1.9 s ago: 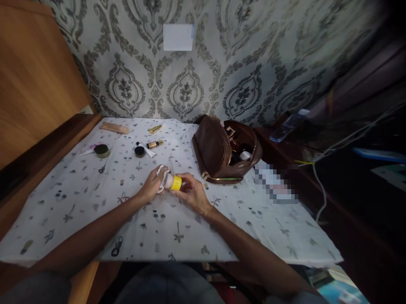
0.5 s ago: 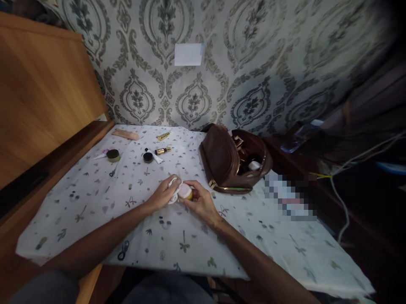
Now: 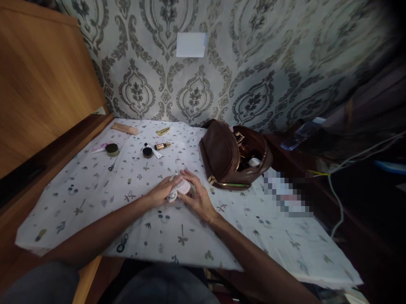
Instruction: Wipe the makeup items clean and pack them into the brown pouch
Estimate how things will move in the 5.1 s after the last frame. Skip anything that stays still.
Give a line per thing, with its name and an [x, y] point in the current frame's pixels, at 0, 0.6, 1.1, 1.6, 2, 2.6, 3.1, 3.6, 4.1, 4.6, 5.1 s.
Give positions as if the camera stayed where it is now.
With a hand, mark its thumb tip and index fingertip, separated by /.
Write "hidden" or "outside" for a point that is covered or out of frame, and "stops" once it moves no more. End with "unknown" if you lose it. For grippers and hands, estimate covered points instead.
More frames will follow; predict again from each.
small jar with yellow lid: [183, 187] [180, 184] [182, 182] [180, 183] [179, 188] [184, 189] [245, 186] [290, 152] [247, 158] [246, 162] [246, 166]
crumpled white wipe: [173, 193] [170, 184] [173, 186] [173, 186] [170, 184] [173, 192] [216, 185] [231, 164] [233, 163] [233, 165] [230, 165]
left hand: [184, 175]/[182, 183] [176, 166]/[174, 179] [179, 173]/[176, 184] [182, 180]/[182, 180] [181, 176]/[178, 180] [188, 179]/[182, 187] [235, 173]/[229, 175] [235, 160]/[246, 152] [236, 160]/[248, 152] [229, 163]/[249, 151] [230, 162]/[246, 153]
right hand: [176, 194]/[179, 178] [177, 193]/[181, 182] [182, 188]/[185, 185] [184, 186]/[179, 186] [177, 200]/[177, 184] [182, 198]/[183, 180] [237, 194]/[238, 173] [281, 158]/[284, 143] [245, 165]/[240, 157] [234, 168]/[226, 167] [252, 168]/[247, 171]

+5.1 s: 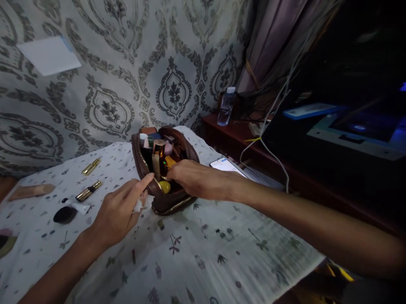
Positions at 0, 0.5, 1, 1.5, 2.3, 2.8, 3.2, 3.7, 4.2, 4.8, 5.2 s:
crumpled white wipe: [139, 203] [139, 204] [140, 205] [140, 206] [140, 206] [115, 252] [95, 253] [47, 218] [58, 206] [39, 237] [83, 274]
white tube with black cap: [78, 206] [78, 206] [78, 206] [78, 206] [78, 206] [78, 206] [78, 206] [78, 206] [88, 200] [64, 201] [115, 218]
left hand: [141, 196]/[154, 174] [139, 196]/[154, 173] [140, 198]/[154, 174] [141, 197]/[154, 174] [142, 200]/[151, 175] [121, 259]/[124, 234] [87, 261]/[102, 247] [47, 214]/[56, 209] [58, 211]/[69, 201] [36, 224]/[48, 226] [86, 256]/[93, 257]
right hand: [177, 183]/[174, 189] [163, 187]/[159, 192] [162, 187]/[160, 192] [189, 197]/[177, 202] [190, 204]/[171, 196] [174, 208]/[163, 192] [144, 244]/[125, 248] [91, 264]/[83, 266] [97, 263]/[87, 269] [82, 265]/[85, 257] [83, 250]/[92, 239]

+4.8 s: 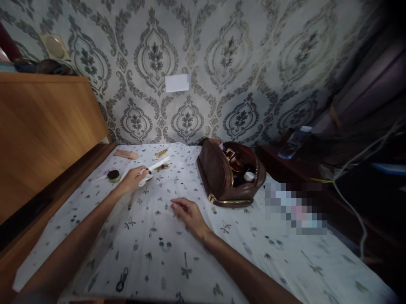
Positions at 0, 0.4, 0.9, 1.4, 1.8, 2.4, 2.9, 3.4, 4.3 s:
crumpled white wipe: [145, 179] [172, 209] [169, 195] [172, 203] [154, 186] [149, 183] [169, 205] [157, 195] [168, 204]
white tube with black cap: [156, 165] [189, 189] [184, 187] [175, 192] [163, 201] [163, 197] [169, 190] [167, 200] [165, 189]
left hand: [148, 171]/[147, 176] [179, 199]/[175, 205] [170, 193]/[168, 185] [179, 203]/[179, 199] [160, 184]/[159, 189] [154, 180]/[154, 187] [177, 205]/[180, 199] [162, 189]/[165, 191] [175, 202]/[177, 205]
right hand: [173, 204]/[169, 203] [182, 194]/[177, 193] [175, 203]/[177, 199] [173, 213]/[173, 194] [167, 223]/[166, 200] [167, 212]/[171, 209] [174, 205]/[174, 205] [170, 208]/[171, 211] [172, 206]/[172, 209]

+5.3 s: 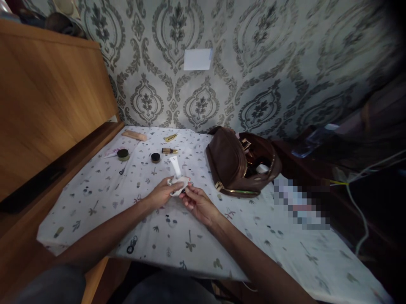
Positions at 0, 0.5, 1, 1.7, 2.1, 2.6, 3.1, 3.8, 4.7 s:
crumpled white wipe: [178, 186] [167, 178] [172, 184] [173, 176] [176, 176] [185, 182] [177, 182] [169, 176] [175, 191]
white tube with black cap: [177, 172] [174, 178] [172, 177] [182, 169] [190, 167] [185, 172] [175, 178] [174, 181] [191, 185]
left hand: [183, 182]/[188, 180] [167, 161]/[174, 174] [179, 176]/[182, 171] [172, 166]/[183, 174] [179, 179]/[173, 176] [188, 186]/[181, 186] [180, 174]/[175, 172] [172, 166]/[171, 167] [184, 187]/[179, 193]
right hand: [184, 188]/[183, 191] [183, 187]/[179, 197] [184, 188]/[184, 191] [190, 183]/[189, 187] [195, 180]/[195, 183] [188, 183]/[191, 186] [181, 194]/[182, 195] [180, 191]/[181, 196] [199, 179]/[198, 184]

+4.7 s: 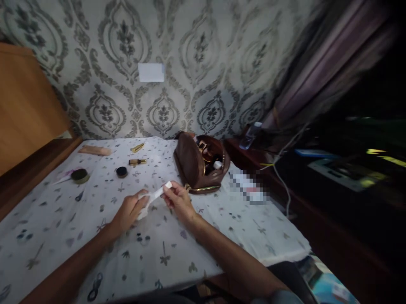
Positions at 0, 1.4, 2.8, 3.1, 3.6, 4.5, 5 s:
white tube with black cap: [159, 193] [245, 155] [202, 160] [202, 160] [202, 160] hidden hidden
left hand: [151, 197]/[148, 205] [197, 166]/[209, 161] [195, 166]/[209, 159] [195, 166]/[210, 160] [194, 169]/[207, 156] [143, 162]/[146, 156] [144, 166]/[147, 164]
right hand: [163, 186]/[165, 191] [255, 151]/[247, 153] [221, 157]/[218, 164] [227, 180]/[219, 180] [228, 178]/[218, 173] [222, 178]/[217, 171] [191, 189]/[185, 188]

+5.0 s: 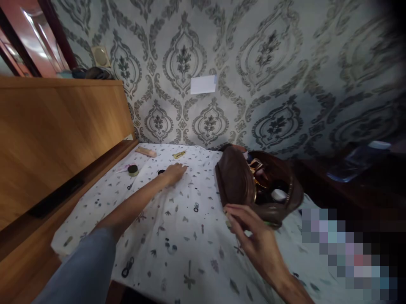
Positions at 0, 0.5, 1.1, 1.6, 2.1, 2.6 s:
round green jar with dark lid: [133, 170] [133, 170] [161, 192] [195, 219] [195, 215] [198, 217]
left hand: [181, 174]/[185, 173] [174, 171]/[180, 165] [137, 170]/[137, 164] [199, 221]/[209, 210] [202, 217]/[202, 205] [201, 219]/[199, 214]
right hand: [230, 216]/[223, 212] [195, 218]/[189, 216] [197, 219]/[192, 219] [198, 234]/[189, 214] [198, 225]/[201, 210] [200, 226]/[202, 217]

